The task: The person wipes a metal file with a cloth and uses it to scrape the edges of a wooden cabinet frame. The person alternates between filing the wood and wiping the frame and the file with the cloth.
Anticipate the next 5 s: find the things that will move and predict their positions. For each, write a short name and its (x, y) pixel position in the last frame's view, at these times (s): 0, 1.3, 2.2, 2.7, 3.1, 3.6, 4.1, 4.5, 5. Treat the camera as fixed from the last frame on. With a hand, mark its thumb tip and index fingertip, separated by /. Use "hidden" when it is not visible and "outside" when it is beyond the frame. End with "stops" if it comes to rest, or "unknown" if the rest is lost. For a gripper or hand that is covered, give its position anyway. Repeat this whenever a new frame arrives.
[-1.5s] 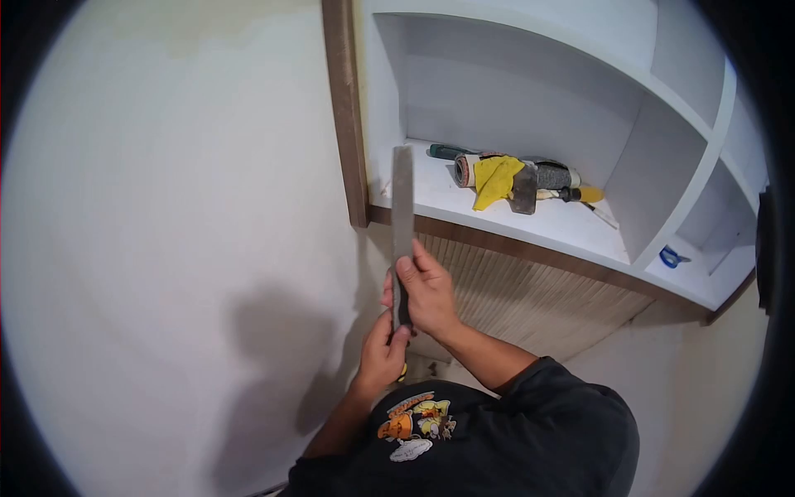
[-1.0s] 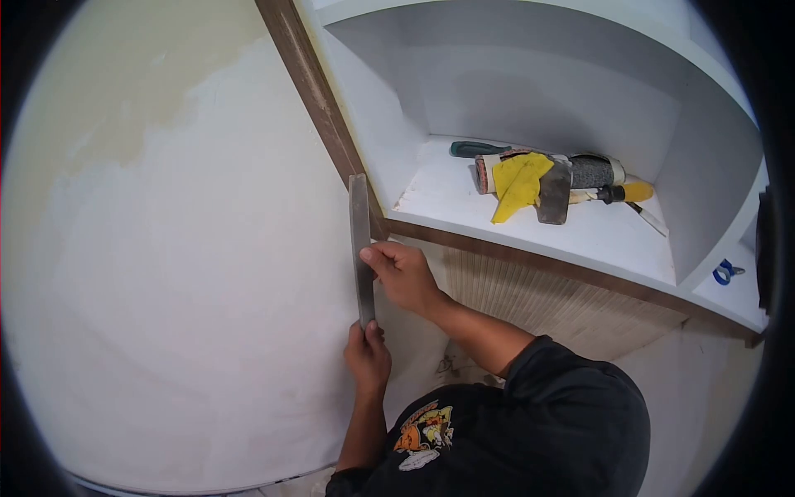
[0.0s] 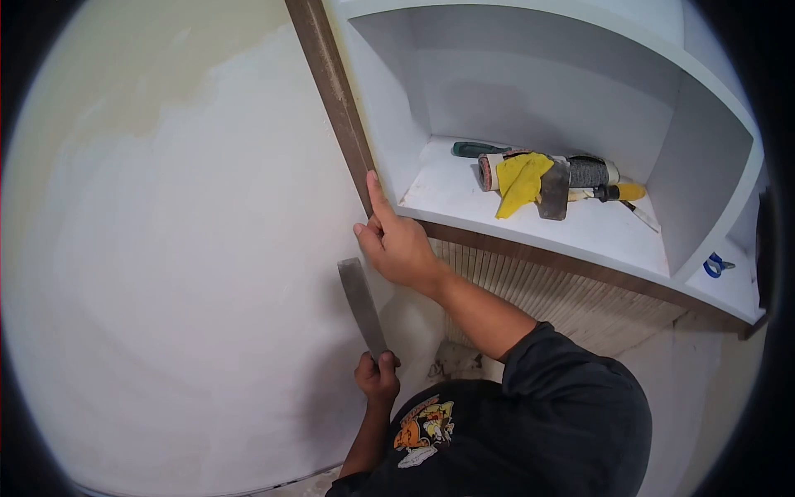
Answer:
flat metal file: (365, 317) (365, 319) (436, 150) (426, 118) (424, 111) (426, 105) (415, 89) (428, 102) (428, 113)
left hand: (384, 352)/(389, 357) (378, 360)/(383, 364) (453, 168)/(405, 113) (459, 126)/(387, 79) (454, 111)/(369, 69) (457, 114)/(377, 72) (446, 101)/(370, 63) (448, 107)/(374, 70) (450, 126)/(377, 87)
right hand: (361, 232)/(377, 174) (394, 288)/(398, 276) (500, 191)/(477, 142) (486, 151)/(460, 109) (484, 146)/(459, 104) (483, 139)/(456, 99) (475, 133)/(445, 88) (481, 145)/(453, 103) (480, 154)/(452, 112)

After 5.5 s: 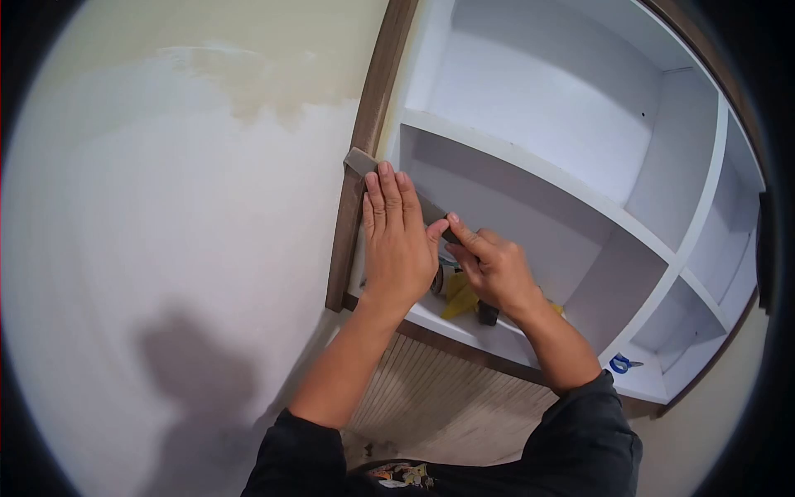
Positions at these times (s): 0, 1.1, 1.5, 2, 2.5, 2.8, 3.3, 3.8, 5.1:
flat metal file: (427, 211) (432, 195) (432, 197) (432, 177) (438, 181) (436, 171) (428, 167) (431, 158) (428, 141)
left hand: (440, 225)/(400, 177) (445, 208)/(410, 155) (447, 214)/(413, 160) (445, 193)/(411, 135) (445, 186)/(418, 129) (444, 183)/(418, 123) (436, 180)/(407, 122) (441, 178)/(414, 120) (437, 154)/(411, 98)
right hand: (452, 256)/(446, 215) (455, 245)/(453, 204) (455, 243)/(454, 205) (452, 229)/(452, 189) (452, 228)/(455, 188) (449, 225)/(455, 182) (436, 219)/(447, 174) (442, 213)/(451, 169) (440, 200)/(451, 156)

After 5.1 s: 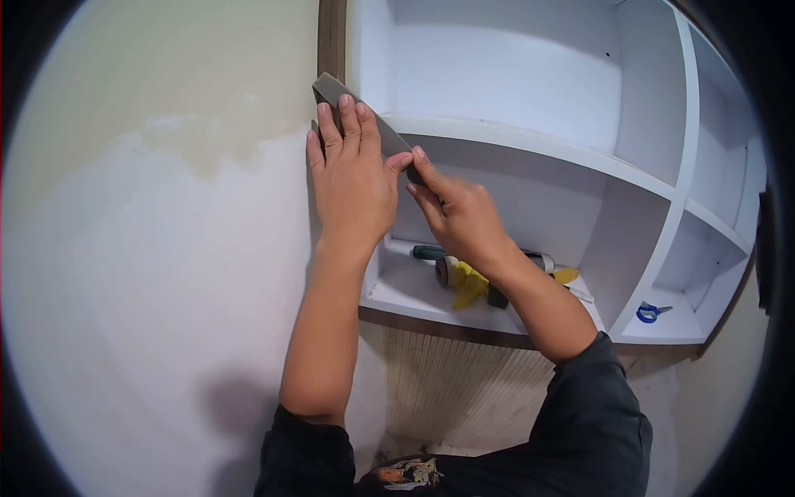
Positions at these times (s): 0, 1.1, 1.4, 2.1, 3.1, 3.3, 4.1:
flat metal file: (389, 142) (398, 169) (401, 169) (394, 165) (404, 190) (398, 168) (404, 173)
left hand: (401, 152)/(361, 106) (407, 177)/(363, 133) (414, 187)/(372, 143) (411, 181)/(365, 139) (419, 208)/(373, 164) (418, 190)/(370, 150) (417, 185)/(371, 145)
right hand: (417, 195)/(414, 150) (426, 220)/(420, 178) (432, 220)/(425, 179) (425, 216)/(419, 173) (437, 233)/(427, 194) (434, 220)/(424, 177) (441, 215)/(430, 179)

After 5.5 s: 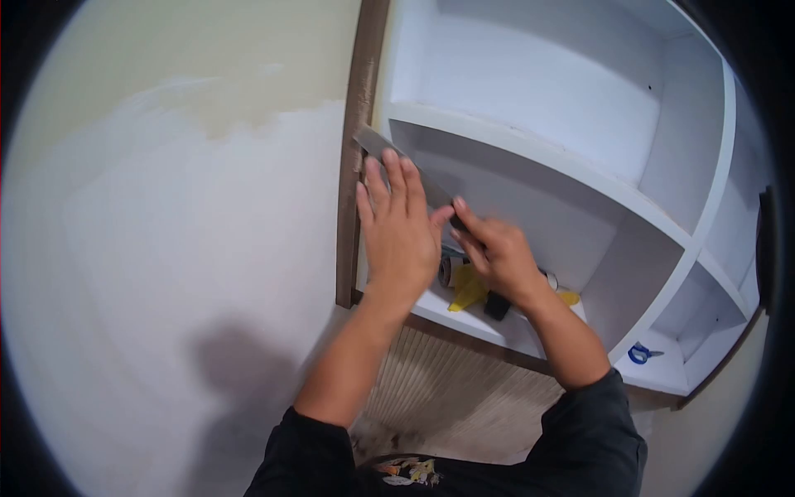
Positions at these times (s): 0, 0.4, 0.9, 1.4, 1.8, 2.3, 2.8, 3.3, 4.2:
flat metal file: (431, 193) (421, 187) (427, 207) (419, 189) (425, 214) (421, 179) (428, 171) (424, 200) (505, 223)
right hand: (456, 232)/(452, 191) (452, 236)/(446, 197) (452, 245)/(445, 206) (451, 240)/(442, 200) (453, 250)/(444, 212) (453, 231)/(444, 194) (458, 230)/(452, 190) (451, 236)/(445, 196) (507, 307)/(529, 252)

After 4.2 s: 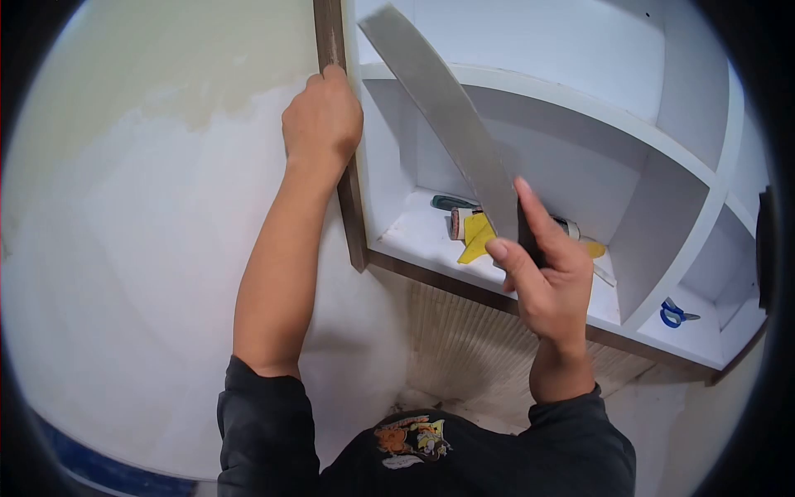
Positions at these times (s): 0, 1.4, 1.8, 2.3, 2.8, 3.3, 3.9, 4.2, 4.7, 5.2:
flat metal file: (478, 155) (484, 420) (470, 419) (480, 413) (476, 418) (484, 421) (549, 363) (466, 214) (421, 168) (502, 315)
yellow cloth: (477, 236) (356, 28) (364, 141) (356, 56) (370, 265) (381, 292) (462, 255) (462, 255) (462, 255) (473, 256)
left hand: (337, 92)/(332, 94) (334, 17)/(314, 24) (353, 137)/(343, 151) (334, 44)/(319, 56) (363, 263)/(356, 269) (374, 299)/(369, 293) (416, 235)/(414, 211) (368, 204)/(358, 178) (377, 181)/(331, 146) (460, 267)/(459, 249)
right hand: (493, 247)/(511, 185) (486, 432)/(489, 420) (472, 430)/(473, 416) (483, 425)/(487, 413) (479, 428)/(481, 411) (490, 434)/(492, 419) (559, 402)/(563, 365) (507, 270)/(497, 220) (464, 217)/(450, 175) (500, 375)/(501, 324)

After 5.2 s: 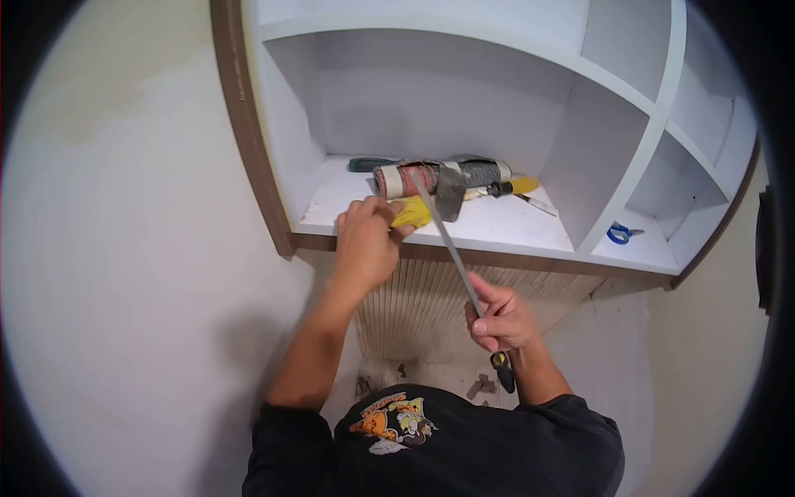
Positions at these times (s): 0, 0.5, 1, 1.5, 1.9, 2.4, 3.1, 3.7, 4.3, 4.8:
flat metal file: (460, 267) (431, 341) (428, 356) (451, 354) (498, 208) (399, 149) (362, 108) (318, 114) (312, 80) (317, 91)
yellow cloth: (411, 212) (381, 306) (339, 312) (334, 298) (376, 191) (362, 194) stops
left hand: (399, 228)/(394, 209) (380, 332)/(381, 315) (340, 329)/(341, 316) (326, 312)/(326, 300) (354, 203)/(351, 182) (246, 98)/(237, 95) (268, 127)/(247, 111) (343, 132)/(278, 101) (344, 108)/(277, 70) (352, 121)/(280, 82)
right hand: (476, 328)/(461, 276) (443, 339)/(437, 356) (445, 358)/(439, 371) (474, 369)/(452, 353) (531, 279)/(528, 228) (442, 198)/(433, 142) (419, 163)/(398, 115) (377, 160)/(350, 123) (372, 126)/(345, 85) (375, 128)/(344, 91)

